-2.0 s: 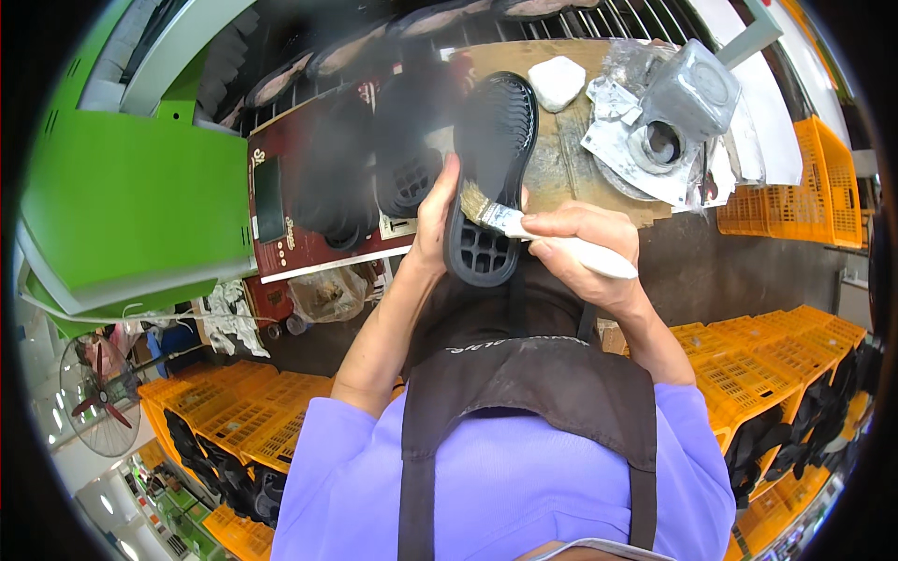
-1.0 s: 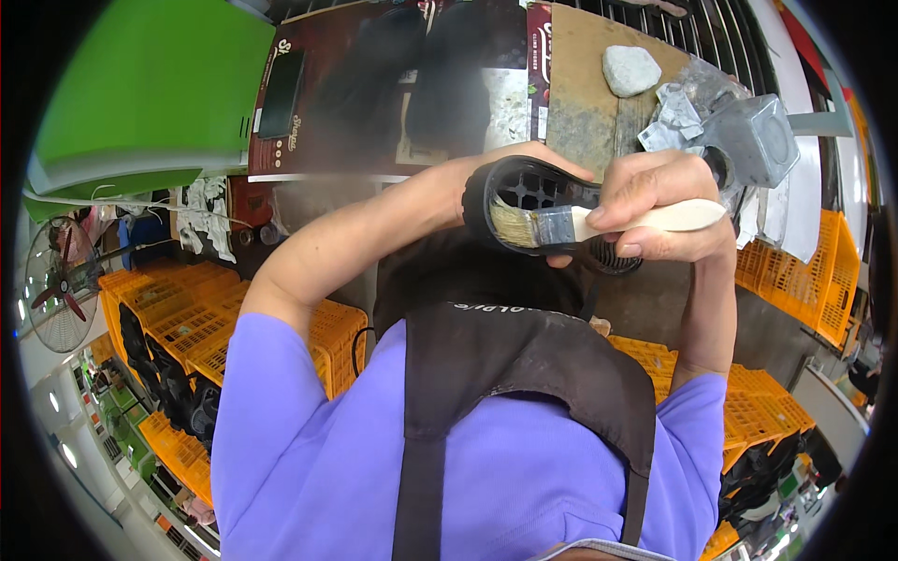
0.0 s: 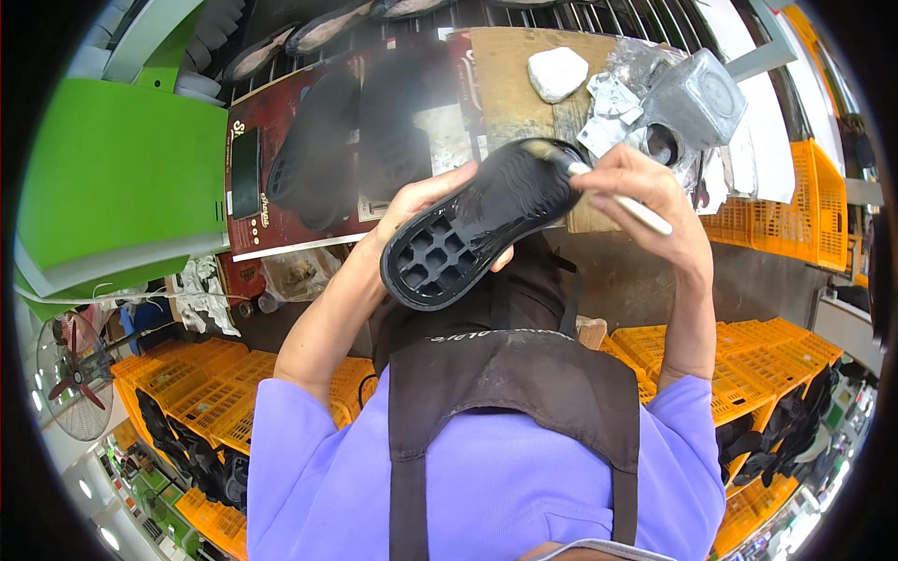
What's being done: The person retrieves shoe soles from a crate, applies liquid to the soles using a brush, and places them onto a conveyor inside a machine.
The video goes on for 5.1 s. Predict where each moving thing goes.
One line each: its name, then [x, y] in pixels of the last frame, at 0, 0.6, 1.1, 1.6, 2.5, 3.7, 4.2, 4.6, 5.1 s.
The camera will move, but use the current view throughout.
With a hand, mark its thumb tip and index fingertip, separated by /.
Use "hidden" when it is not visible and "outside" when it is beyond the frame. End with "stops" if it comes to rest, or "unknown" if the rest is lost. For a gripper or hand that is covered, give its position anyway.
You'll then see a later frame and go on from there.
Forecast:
white-handled paint brush: [596, 182] [592, 185] [538, 221] [517, 265] [598, 190] [680, 202] [677, 224] [628, 215] [543, 221]
black rubber shoe sole: [481, 220] [480, 188] [467, 201] [464, 192] hidden hidden hidden hidden hidden
black rubber shoe sole: [394, 129] [394, 129] [394, 129] [394, 129] [394, 129] [408, 93] [449, 131] [489, 160] [531, 187]
left hand: [469, 161]/[524, 195] [456, 169]/[502, 180] [429, 160]/[491, 182] [430, 166]/[487, 188] [264, 65]/[251, 48] [354, 103]/[418, 70] [510, 174]/[483, 89] [555, 195]/[520, 106] [582, 238]/[567, 150]
right hand: [598, 203]/[581, 180] [580, 201]/[565, 191] [549, 247]/[522, 234] [527, 294]/[503, 279] [598, 210]/[587, 187] [675, 190]/[671, 185] [675, 214]/[682, 202] [615, 217]/[631, 196] [524, 226]/[534, 200]

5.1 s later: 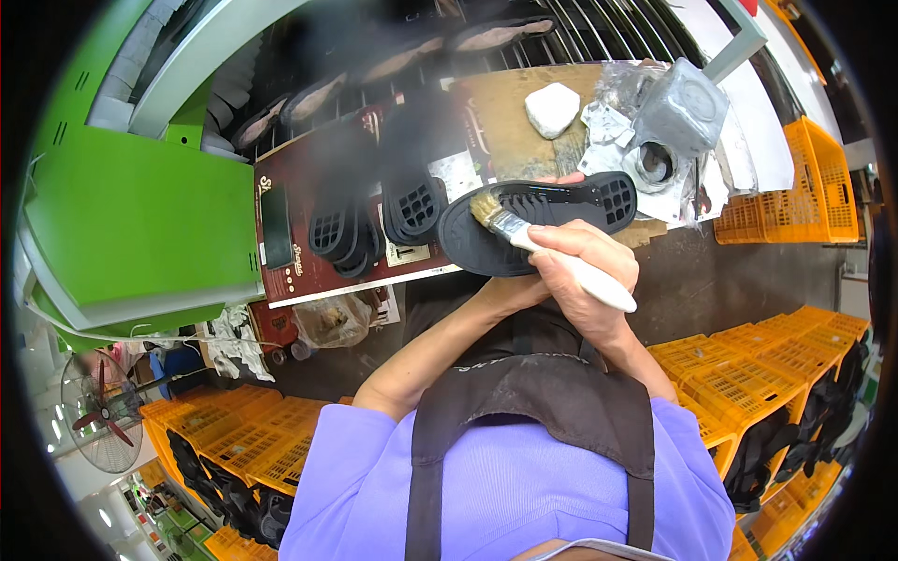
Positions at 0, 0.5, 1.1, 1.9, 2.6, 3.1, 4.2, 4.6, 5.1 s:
white-handled paint brush: [547, 250] [570, 213] [572, 192] [534, 272] [545, 284] [538, 270] [584, 217] [599, 195] [547, 243]
black rubber shoe sole: [540, 220] [545, 238] [511, 230] [483, 204] [515, 273] [523, 289] [498, 257] [505, 257] [488, 235]
left hand: [588, 261]/[565, 183] [565, 301]/[576, 264] [470, 203]/[544, 226] [448, 170]/[505, 185] [533, 247]/[549, 253] [528, 308]/[533, 289] [479, 201]/[529, 226] [486, 218]/[526, 238] [459, 200]/[516, 215]
right hand: [532, 257]/[537, 233] [555, 221]/[559, 198] [558, 198]/[556, 180] [522, 286]/[516, 261] [557, 311]/[532, 283] [564, 289]/[532, 277] [585, 229]/[563, 218] [582, 193]/[582, 185] [548, 267]/[526, 251]

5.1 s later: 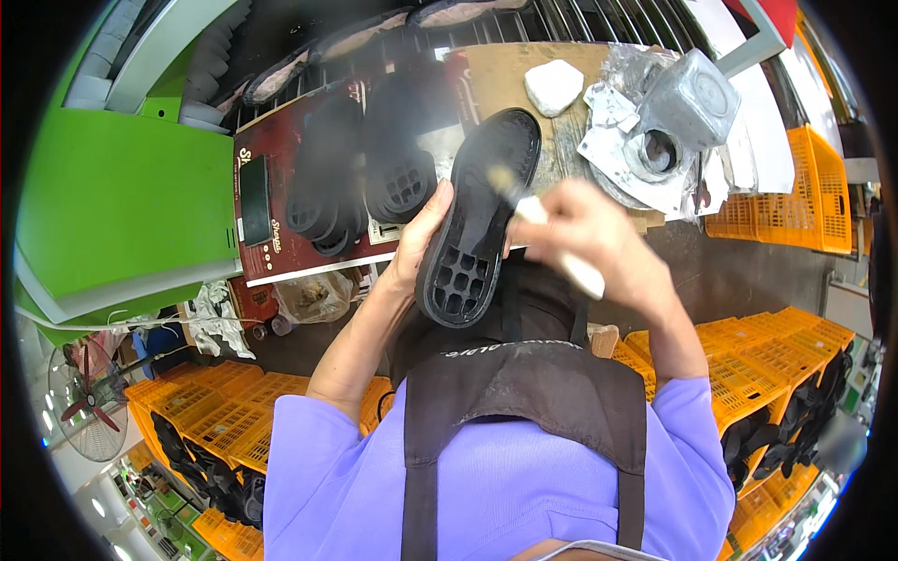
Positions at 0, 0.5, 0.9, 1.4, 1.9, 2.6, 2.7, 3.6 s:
white-handled paint brush: [544, 229] [566, 178] [536, 259] [601, 177] [629, 205] [674, 171] [674, 177] [626, 225]
black rubber shoe sole: [478, 215] [479, 226] [468, 211] outside hidden hidden hidden hidden
black rubber shoe sole: [323, 171] [323, 171] [323, 171] [323, 171] [327, 163] [430, 146] [447, 134] [500, 187]
left hand: [451, 176]/[512, 196] [449, 188]/[510, 211] [431, 181]/[489, 175] unknown
right hand: [544, 254]/[521, 236] [554, 189]/[547, 166] [542, 279]/[518, 258] [597, 194]/[581, 171] [620, 206]/[609, 191] [654, 161]/[658, 158] [664, 169]/[664, 166] [625, 233]/[618, 198]

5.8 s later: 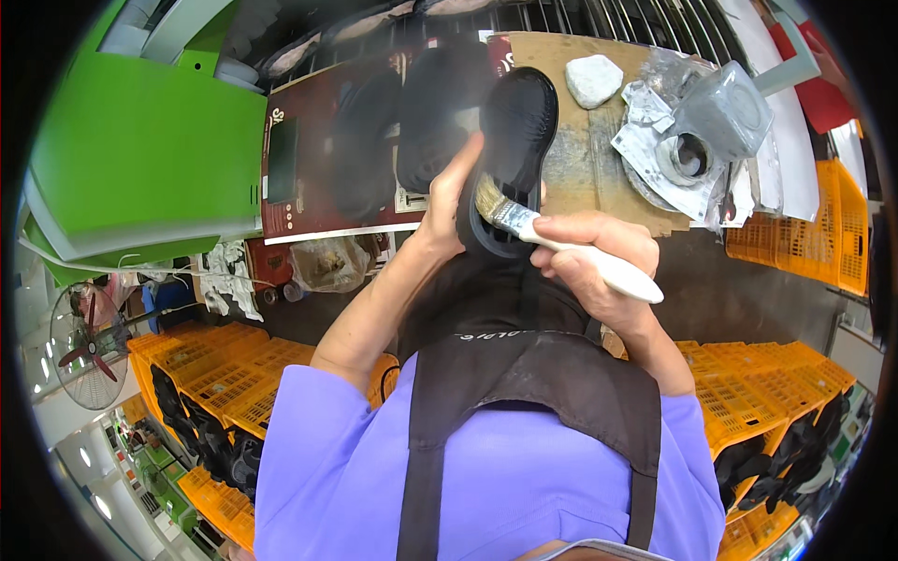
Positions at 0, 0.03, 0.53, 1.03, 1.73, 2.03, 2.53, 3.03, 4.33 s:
white-handled paint brush: [561, 243] [563, 244] [575, 257] [572, 249] [614, 235] [645, 193] [600, 231] [551, 247] [620, 181]
black rubber shoe sole: [508, 161] [508, 164] [526, 231] [523, 256] [514, 218] [510, 226] [506, 195] [504, 201] outside
left hand: [475, 131]/[536, 154] [475, 130]/[536, 156] [532, 178]/[562, 216] [552, 216]/[551, 260] [503, 170]/[541, 222] [485, 167]/[537, 222] [485, 174]/[522, 180] [454, 161]/[507, 181] unknown
right hand: [544, 257]/[543, 227] [543, 261]/[543, 230] [579, 289]/[556, 247] [599, 280]/[567, 257] [614, 268]/[598, 247] [632, 205]/[623, 186] [583, 224]/[572, 229] [550, 281]/[528, 260] [627, 191]/[604, 177]

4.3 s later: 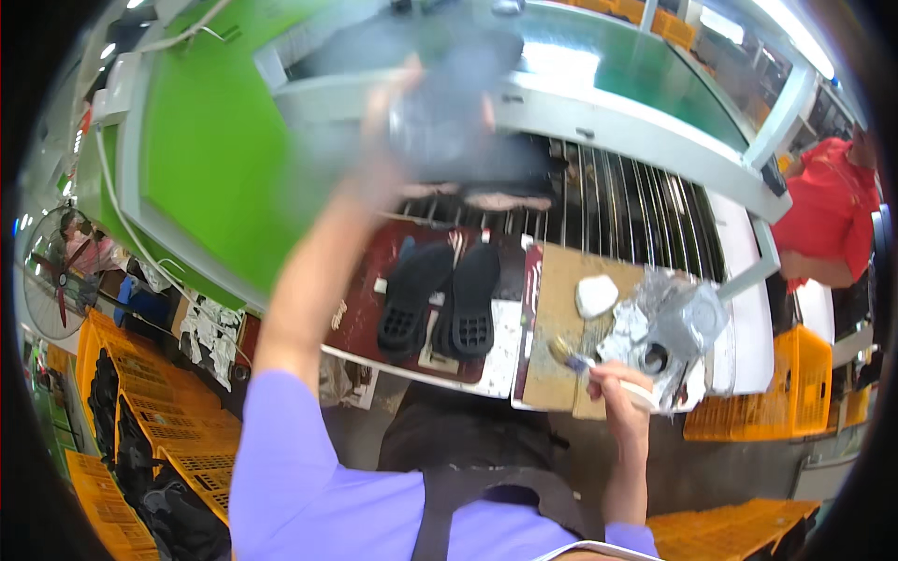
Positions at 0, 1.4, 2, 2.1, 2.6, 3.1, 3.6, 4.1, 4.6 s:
white-handled paint brush: [602, 374] [662, 371] [663, 389] [663, 396] [648, 410] [592, 395] [601, 391] [620, 351] [577, 388]
black rubber shoe sole: [474, 299] [451, 245] [521, 278] [521, 289] [521, 334] [549, 366] [546, 393] [546, 379] [528, 366]
left hand: [404, 64]/[477, 98] [473, 273]/[489, 276] [526, 293]/[561, 287] [550, 324]/[565, 292] [578, 374]/[574, 310] [590, 374]/[592, 331] [571, 440]/[592, 404] [554, 373]/[579, 391] [522, 318]/[566, 348]
right hand: [605, 381]/[592, 371] [657, 365]/[660, 363] [665, 376]/[660, 378] [665, 383]/[661, 383] [662, 416]/[651, 398] [594, 396]/[588, 380] [603, 391]/[593, 374] [615, 345]/[611, 334] [560, 392]/[567, 378]

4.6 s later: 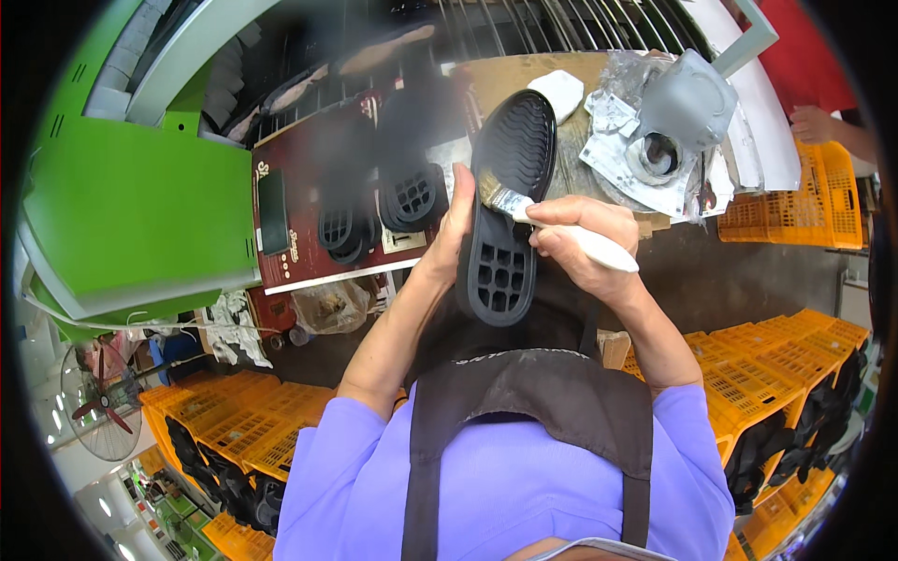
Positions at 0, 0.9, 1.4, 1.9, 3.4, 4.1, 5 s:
white-handled paint brush: [554, 226] [546, 289] [539, 275] [622, 241] [537, 225] [614, 246] [678, 188]
black rubber shoe sole: [507, 208] [507, 251] [499, 279] [485, 260] [441, 280] outside outside
left hand: [451, 159]/[531, 173] [503, 190]/[542, 212] [525, 240]/[539, 269] [491, 195]/[528, 248] [392, 240]/[473, 271] unknown
right hand: [533, 239]/[537, 216] [563, 324]/[535, 289] [565, 298]/[541, 281] [636, 268]/[612, 254] [525, 234]/[514, 221] [610, 266]/[599, 241] [670, 192]/[674, 176]

